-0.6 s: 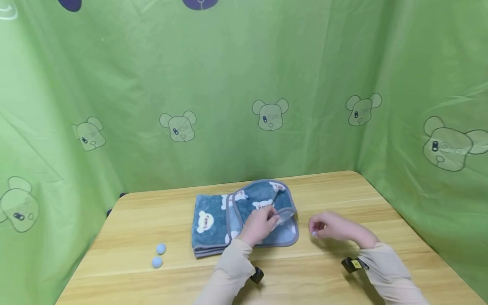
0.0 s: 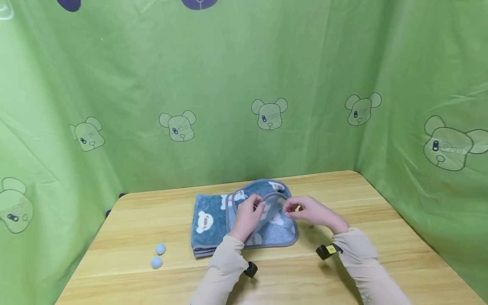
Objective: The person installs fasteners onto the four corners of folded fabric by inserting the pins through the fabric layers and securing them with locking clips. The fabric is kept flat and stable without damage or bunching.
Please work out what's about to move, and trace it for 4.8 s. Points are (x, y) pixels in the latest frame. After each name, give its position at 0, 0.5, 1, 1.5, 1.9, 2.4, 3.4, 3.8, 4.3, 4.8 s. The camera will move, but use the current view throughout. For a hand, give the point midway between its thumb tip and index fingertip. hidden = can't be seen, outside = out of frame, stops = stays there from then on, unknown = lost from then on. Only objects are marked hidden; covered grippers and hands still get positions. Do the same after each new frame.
light blue round fastener cap: (160, 249) (160, 249) (160, 249) (160, 249) (160, 249) (160, 249) (160, 249) (160, 249) (160, 249) (164, 238)
small fastener pin: (284, 213) (276, 209) (273, 207) hidden hidden hidden hidden hidden hidden hidden
left hand: (276, 201) (275, 200) (279, 200) (282, 203) (285, 205) (284, 206) (204, 230) (179, 245) (177, 248) (182, 237)
right hand: (297, 214) (287, 207) (284, 206) (284, 198) (284, 197) (285, 201) stops

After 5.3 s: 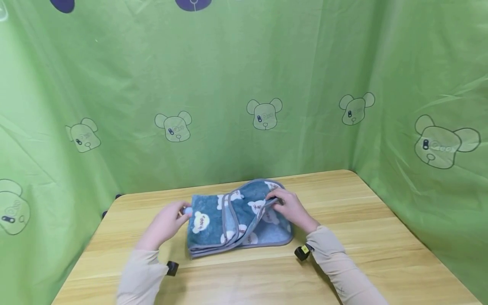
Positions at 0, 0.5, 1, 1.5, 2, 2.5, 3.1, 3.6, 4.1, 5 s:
light blue round fastener cap: (188, 211) (220, 192) (246, 189) (254, 193) (259, 195) (260, 196) (262, 198) (263, 198) hidden hidden
left hand: (205, 209) (236, 191) (259, 186) (265, 189) (270, 191) (271, 193) (274, 196) (279, 200) (268, 196) (242, 199)

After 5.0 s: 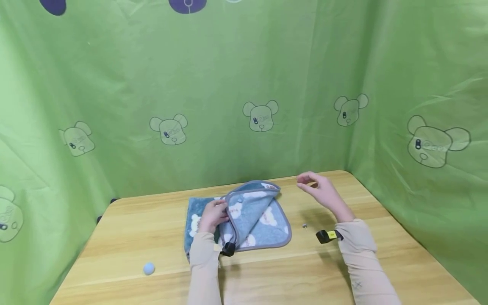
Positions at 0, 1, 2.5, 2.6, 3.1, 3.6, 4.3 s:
small fastener pin: (305, 225) (305, 225) (297, 231) (297, 231) (294, 232) (297, 226) (291, 212)
left hand: (239, 201) (280, 225) (287, 241) (287, 241) (285, 240) (284, 228) (275, 214)
right hand: (308, 182) (317, 223) (310, 230) (309, 230) (308, 231) (310, 224) (302, 212)

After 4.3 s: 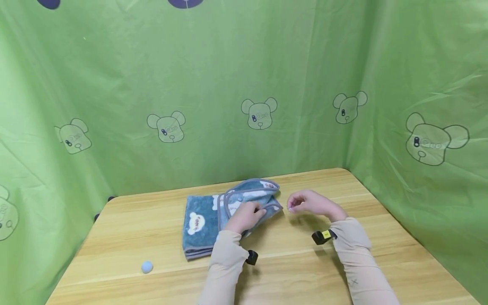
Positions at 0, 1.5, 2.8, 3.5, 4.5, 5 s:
light blue round fastener cap: (147, 267) (147, 267) (147, 267) hidden (147, 266) (154, 255)
left hand: (274, 212) (276, 204) (269, 207) (203, 225) (165, 267) (170, 255)
right hand: (301, 210) (280, 206) (277, 206) stops

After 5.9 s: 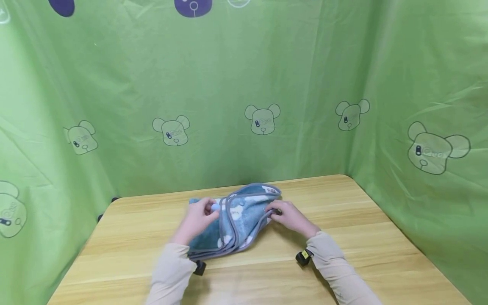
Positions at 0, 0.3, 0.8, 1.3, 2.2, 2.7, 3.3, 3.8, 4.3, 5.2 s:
light blue round fastener cap: (215, 208) (235, 203) (252, 201) (252, 202) (257, 206) (257, 206) (259, 207) (260, 209) (261, 210) hidden
left hand: (229, 208) (248, 203) (267, 198) (263, 199) (266, 203) (265, 204) (267, 205) (270, 208) (268, 205) (207, 202)
right hand: (278, 212) (278, 212) (278, 212) (278, 212) (276, 213) (276, 214) (276, 214) (276, 213) (277, 214) (291, 227)

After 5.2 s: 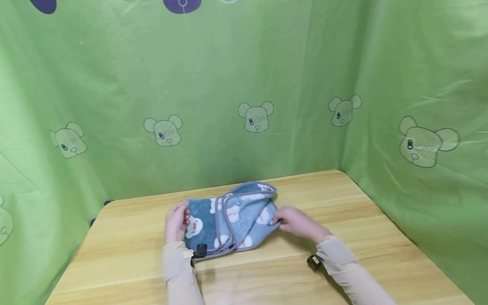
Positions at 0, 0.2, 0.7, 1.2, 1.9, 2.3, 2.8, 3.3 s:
left hand: (203, 202) (196, 208) (198, 219) stops
right hand: (287, 225) (289, 228) (291, 229) (260, 195) (236, 199) (245, 196) (261, 195) (284, 221)

